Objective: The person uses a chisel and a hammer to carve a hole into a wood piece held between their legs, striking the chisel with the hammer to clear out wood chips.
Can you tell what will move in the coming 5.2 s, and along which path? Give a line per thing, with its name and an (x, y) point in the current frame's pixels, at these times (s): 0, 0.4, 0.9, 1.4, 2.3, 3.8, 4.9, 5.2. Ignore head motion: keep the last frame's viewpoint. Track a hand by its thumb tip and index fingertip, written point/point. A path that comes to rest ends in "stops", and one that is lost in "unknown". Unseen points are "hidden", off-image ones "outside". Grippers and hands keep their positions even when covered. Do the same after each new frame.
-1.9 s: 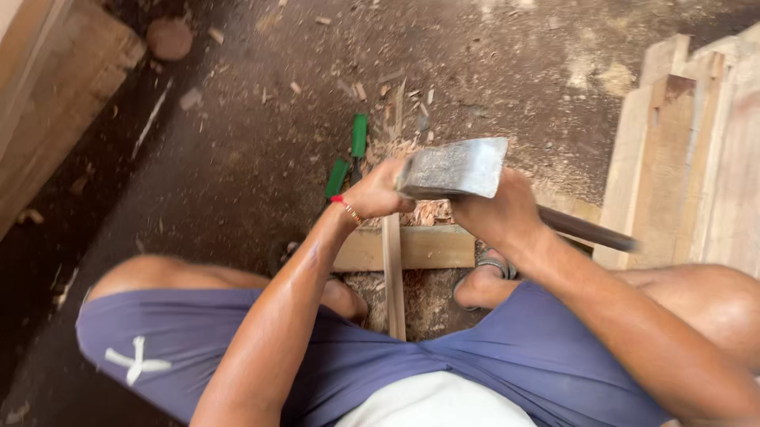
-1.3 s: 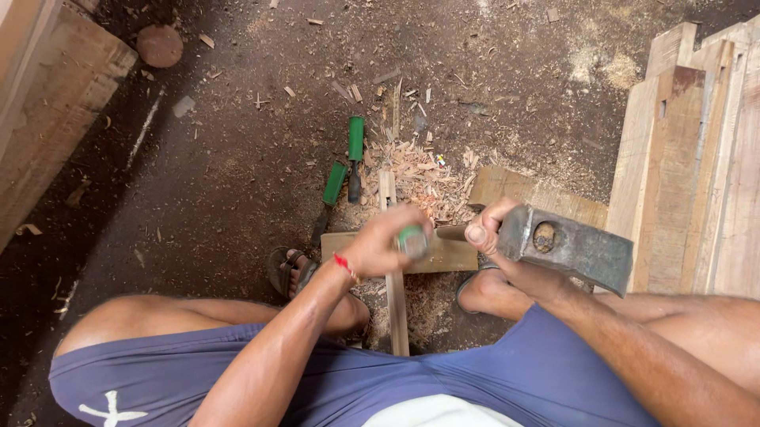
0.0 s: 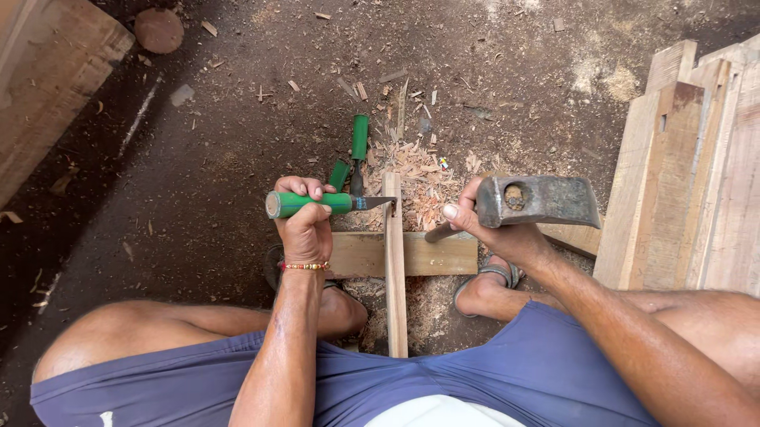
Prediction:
steel adze-head hammer with wooden handle: (517, 205) (515, 205) (515, 205) (390, 190) (436, 210) (466, 214) (511, 277) (515, 273)
green-handled chisel with blue band: (330, 204) (332, 206) (332, 206) (355, 145) hidden (384, 212) (348, 143) (343, 138)
left hand: (325, 211)/(300, 190) (328, 215)/(304, 193) (333, 214)/(310, 193) (359, 209)/(332, 170) (411, 207)/(383, 174) (417, 220)/(412, 195) (401, 148)/(379, 142) (379, 152)/(369, 127)
right hand: (446, 212)/(464, 218) (442, 215)/(458, 221) (441, 220)/(456, 219) (387, 192)/(377, 176) (437, 223)/(432, 217) (451, 223)/(454, 217) (446, 268)/(459, 270) (444, 270)/(459, 271)

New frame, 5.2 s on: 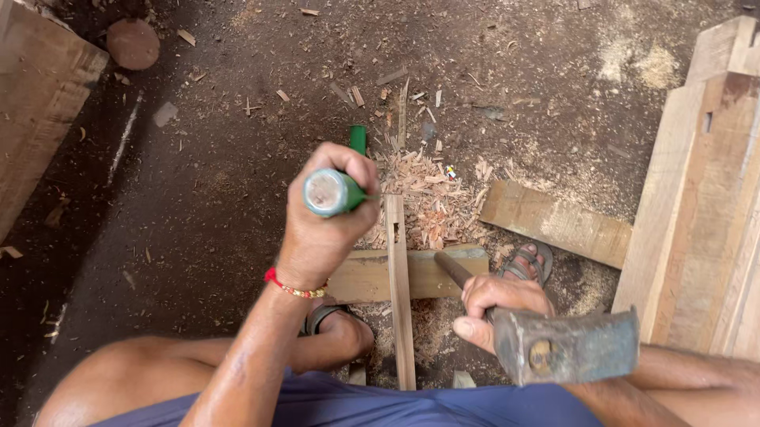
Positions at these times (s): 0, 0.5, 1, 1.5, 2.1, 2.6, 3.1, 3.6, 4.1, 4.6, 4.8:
steel adze-head hammer with wooden handle: (540, 336) (537, 357) (518, 377) (534, 350) (557, 294) (488, 267) (515, 315) (514, 297) (615, 352) (703, 353) (696, 342)
green-handled chisel with blue band: (335, 192) (367, 213) (370, 216) (380, 219) (391, 236) (388, 236) (387, 235) (388, 224) (385, 231) (378, 245) (385, 241)
left hand: (380, 201)/(365, 179) (396, 233)/(392, 215) (399, 238)/(395, 221) (400, 247)/(401, 231) (408, 263)/(412, 247) (418, 260)/(429, 215) (429, 258)/(427, 216) (425, 249)/(430, 213) (411, 257)/(404, 249) (418, 268)/(406, 256) (416, 267)/(409, 255)
right hand: (458, 327)/(476, 324) (454, 349)/(466, 341) (437, 373)/(452, 361) (451, 343)/(466, 335) (460, 298)/(476, 288) (455, 272)/(450, 261) (450, 305)/(450, 302) (452, 278)/(455, 268) (497, 326)/(520, 295) (553, 321)/(575, 315) (548, 314)/(571, 305)

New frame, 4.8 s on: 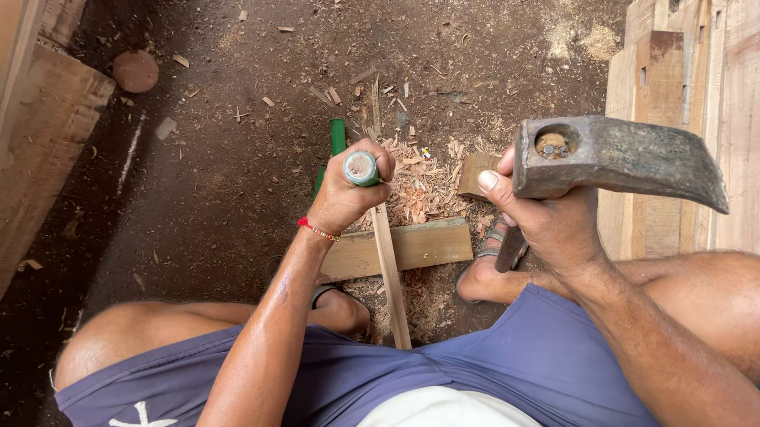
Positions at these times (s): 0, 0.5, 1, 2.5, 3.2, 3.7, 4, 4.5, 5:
steel adze-head hammer with wooden handle: (588, 166) (568, 164) (539, 158) (518, 208) (537, 151) (531, 185) (530, 179) (527, 180) (536, 183)
green-handled chisel with blue band: (363, 170) (359, 171) (404, 179) (392, 185) (392, 190) (386, 140) (402, 125) stops
short green-handled chisel: (318, 186) (318, 186) (318, 186) (318, 186) (318, 186) (318, 186) (318, 186) (325, 185) (361, 139)
left hand: (392, 193)/(382, 176) (386, 194)/(383, 179) (419, 198)/(434, 163) (411, 206)/(420, 179) (423, 197)/(410, 186) (382, 136)/(364, 120) (304, 156)/(300, 149) (329, 204)/(315, 195) (355, 167)/(337, 163)
right hand: (487, 181)/(503, 171) (473, 185)/(488, 178) (456, 190)/(470, 173) (454, 184)/(450, 160) (482, 139)/(487, 142) (485, 167)/(485, 164) (483, 159)/(485, 157) (481, 157)/(483, 156) (489, 158)/(493, 157)

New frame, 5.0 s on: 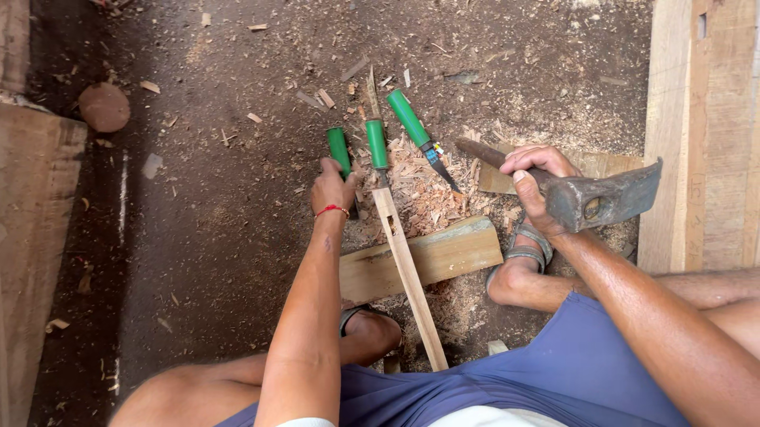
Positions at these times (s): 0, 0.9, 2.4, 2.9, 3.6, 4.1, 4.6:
steel adze-head hammer with wooden handle: (576, 197) (558, 154) (554, 222) (551, 218) stops
green-handled chisel with wide blade: (342, 164) (346, 235) (406, 221) stops
left hand: (357, 171)/(336, 168) (374, 229)/(375, 192) (422, 227)/(433, 198) (423, 223)/(431, 198) (419, 227)/(431, 199) (420, 227)/(433, 200) (422, 226)/(437, 194)
right hand: (515, 171)/(519, 167) (467, 172)/(483, 171) (473, 233)/(488, 231) stops

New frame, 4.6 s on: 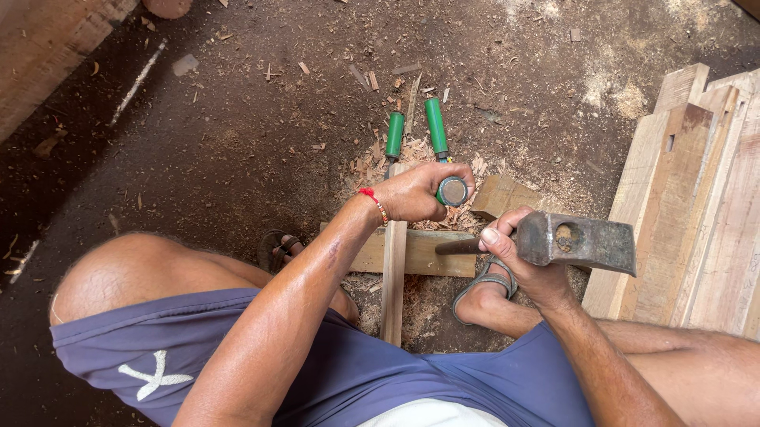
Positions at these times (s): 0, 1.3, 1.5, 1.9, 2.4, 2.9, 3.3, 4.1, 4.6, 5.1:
steel adze-head hammer with wooden handle: (556, 241) (553, 241) (547, 243) (539, 240) (537, 240) (547, 239) (544, 241) (543, 242) (566, 231) (558, 211)
green-handled chisel with wide blade: (450, 192) (448, 195) (447, 194) (449, 194) (457, 176) (450, 189) (449, 191) (448, 190) (446, 190) (441, 194)
left hand: (442, 218)/(468, 195) (439, 221)/(465, 201) (439, 221)/(464, 201) (437, 221)/(462, 199) (452, 206)/(473, 179) (446, 216)/(468, 193) (445, 215)/(468, 193) (442, 218)/(463, 195) (439, 218)/(462, 197) (432, 220)/(460, 199)
right hand: (488, 235)/(497, 237) (483, 235)/(494, 237) (474, 237)/(483, 239) (464, 238)/(471, 241) (461, 240)/(469, 242) (473, 235)/(479, 238) (469, 238)/(476, 244) (461, 243)/(472, 246) (480, 226)/(494, 222) (494, 213)/(495, 198)

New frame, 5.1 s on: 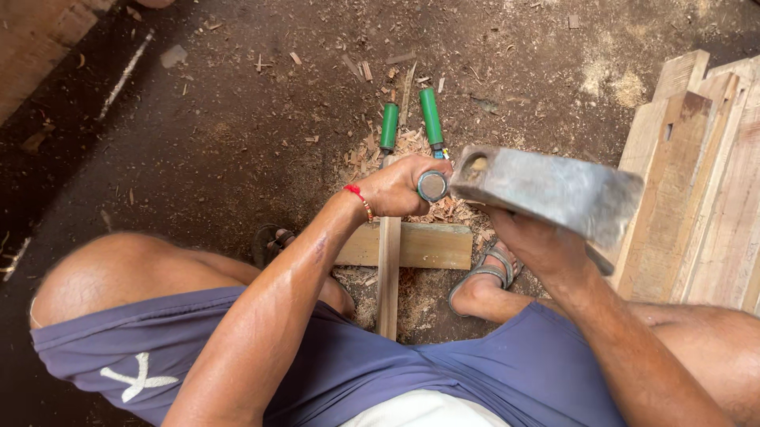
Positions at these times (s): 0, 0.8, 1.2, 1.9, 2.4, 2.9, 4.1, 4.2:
steel adze-head hammer with wooden handle: (546, 199) (506, 208) (485, 211) (485, 210) (583, 269) (596, 222) (522, 201) (507, 196)
green-handled chisel with wide blade: (431, 185) (421, 189) (413, 190) (431, 182) (445, 176) (443, 182) (433, 181) (428, 180)
left hand: (423, 211)/(450, 190) (433, 213)/(451, 189) (444, 215)/(449, 193) (415, 210)/(443, 183) (439, 205)/(455, 184) stops
right hand: (483, 203)/(484, 188) (466, 203)/(466, 194) (458, 205)/(458, 196) (457, 205)/(458, 200) (485, 223)/(502, 230) (506, 215)/(525, 222) (470, 190)/(477, 183) (464, 190)/(470, 183)

